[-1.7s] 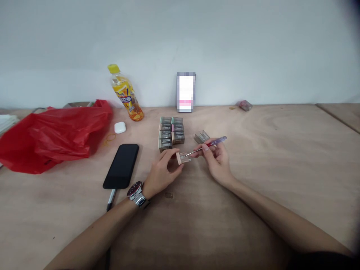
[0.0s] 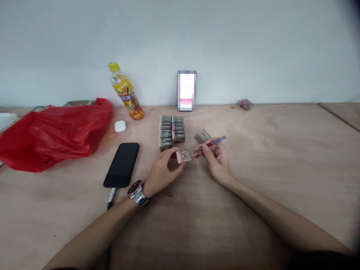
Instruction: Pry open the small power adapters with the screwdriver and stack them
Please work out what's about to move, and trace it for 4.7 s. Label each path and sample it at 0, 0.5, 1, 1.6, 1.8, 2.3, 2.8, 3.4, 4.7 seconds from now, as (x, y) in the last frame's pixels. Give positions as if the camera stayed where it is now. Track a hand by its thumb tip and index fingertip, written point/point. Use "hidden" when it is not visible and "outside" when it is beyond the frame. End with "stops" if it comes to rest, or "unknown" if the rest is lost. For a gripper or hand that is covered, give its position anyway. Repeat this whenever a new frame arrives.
left hand: (182, 164)/(180, 150) (182, 164)/(182, 150) (184, 164)/(185, 150) (183, 164)/(189, 155) (183, 164)/(189, 155) (184, 165)/(185, 148) (184, 165)/(185, 151) stops
right hand: (205, 146)/(206, 145) (203, 146)/(205, 145) (202, 146)/(206, 144) (204, 145)/(208, 144) (205, 145)/(209, 144) (203, 146)/(208, 145) (202, 148)/(207, 146) (198, 153)/(195, 152) (214, 140)/(210, 145)

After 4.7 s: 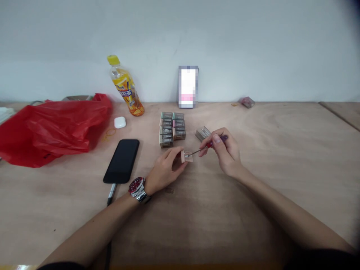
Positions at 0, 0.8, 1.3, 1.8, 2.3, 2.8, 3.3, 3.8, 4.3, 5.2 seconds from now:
small screwdriver with purple and red handle: (209, 146) (209, 146) (210, 145) (219, 141) (209, 99) (203, 95) (209, 158) (210, 161) (205, 162) (214, 148)
left hand: (186, 163)/(186, 149) (185, 163)/(189, 152) (185, 164)/(191, 156) (186, 164)/(191, 158) (184, 165)/(191, 158) (185, 164)/(191, 158) (185, 167)/(193, 157) (186, 170)/(194, 157) (187, 171)/(194, 159) (188, 170)/(190, 152)
right hand: (216, 137)/(211, 142) (215, 137)/(212, 141) (216, 136)/(213, 140) (227, 127)/(220, 136) (198, 104)/(187, 90) (197, 95)/(192, 92) (198, 160)/(194, 154) (196, 164)/(193, 160) (191, 165)/(191, 161) (225, 137)/(217, 144)

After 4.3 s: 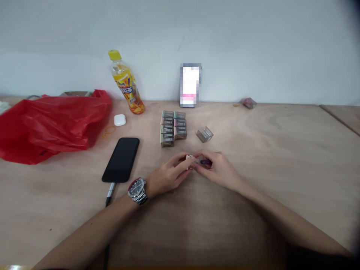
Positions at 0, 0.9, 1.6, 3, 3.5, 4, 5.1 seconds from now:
small screwdriver with purple and red handle: (206, 162) (217, 149) (217, 149) (217, 149) (218, 149) (217, 150) (212, 152)
left hand: (188, 171)/(196, 159) (189, 170)/(191, 152) (190, 171)/(191, 153) (187, 172)/(196, 164) stops
right hand: (192, 165)/(192, 161) (229, 138)/(219, 144) (228, 138)/(218, 144) (229, 138)/(220, 145) (230, 138)/(220, 144) (228, 142)/(219, 146) (209, 156)/(206, 150)

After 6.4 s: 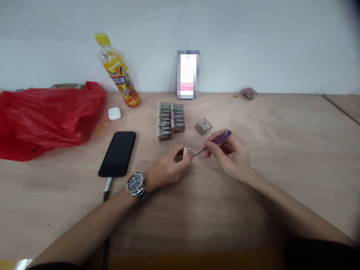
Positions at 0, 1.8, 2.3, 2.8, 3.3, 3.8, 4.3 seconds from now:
small screwdriver with purple and red handle: (211, 144) (209, 145) (208, 147) (205, 146) (208, 145) (216, 152) (213, 147)
right hand: (207, 145)/(207, 144) (211, 146)/(203, 133) (218, 143)/(206, 139) (213, 143)/(201, 135) (219, 138)/(214, 145) (218, 142)/(211, 140) (211, 145)/(214, 144)

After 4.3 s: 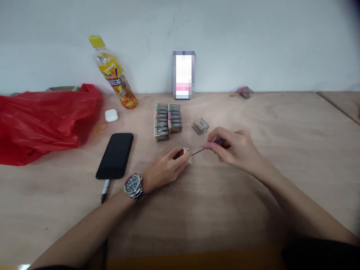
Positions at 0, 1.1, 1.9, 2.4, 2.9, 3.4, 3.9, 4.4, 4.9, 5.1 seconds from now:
small screwdriver with purple and red handle: (209, 146) (206, 146) (208, 146) (208, 148) (206, 146) (207, 148) (206, 136) (210, 146) (206, 147) (205, 147)
small pale pink adapter-like plastic block: (187, 155) (187, 155) (187, 155) (188, 156) (187, 155) (187, 155) (186, 155) (177, 150) stops
left hand: (187, 164)/(191, 155) (187, 163)/(191, 155) (187, 163)/(191, 155) (187, 163)/(192, 154) (187, 163)/(191, 155) (187, 164)/(192, 154) (186, 163)/(189, 151) (178, 154)/(176, 144) (179, 156)/(180, 142) (180, 157)/(184, 146)
right hand: (207, 145)/(210, 143) (211, 143)/(212, 145) (206, 148)/(212, 147) (202, 145)/(221, 154) (199, 148)/(202, 146) (193, 157)/(188, 157) (196, 152)/(196, 154) (196, 149)/(192, 151) (192, 149)/(187, 149) (192, 149)/(187, 149)

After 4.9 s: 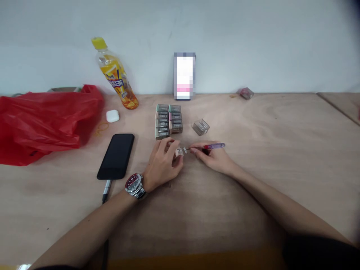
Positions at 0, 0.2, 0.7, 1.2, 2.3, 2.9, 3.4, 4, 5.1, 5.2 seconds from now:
small screwdriver with purple and red handle: (206, 148) (206, 148) (204, 149) (205, 150) (204, 150) (209, 149) (186, 162) stops
small pale pink adapter-like plastic block: (179, 151) (178, 149) (176, 148) (176, 148) (177, 148) (177, 149) (175, 148) (177, 151) (185, 154) (185, 153)
left hand: (180, 156)/(181, 143) (180, 158)/(185, 146) (183, 159)/(186, 150) (182, 158)/(184, 153) (183, 158)/(182, 154) (180, 157)/(182, 156) (177, 154)/(180, 152) (176, 157)/(180, 143) (181, 160)/(187, 145) (182, 160)/(185, 143)
right hand: (193, 149)/(188, 149) (193, 150)/(187, 150) (191, 152)/(185, 152) (190, 153)/(185, 154) (190, 155)/(184, 155) (194, 153)/(188, 153) (192, 155)/(185, 148) (191, 149)/(190, 151) (189, 158)/(192, 161) (189, 156)/(194, 161)

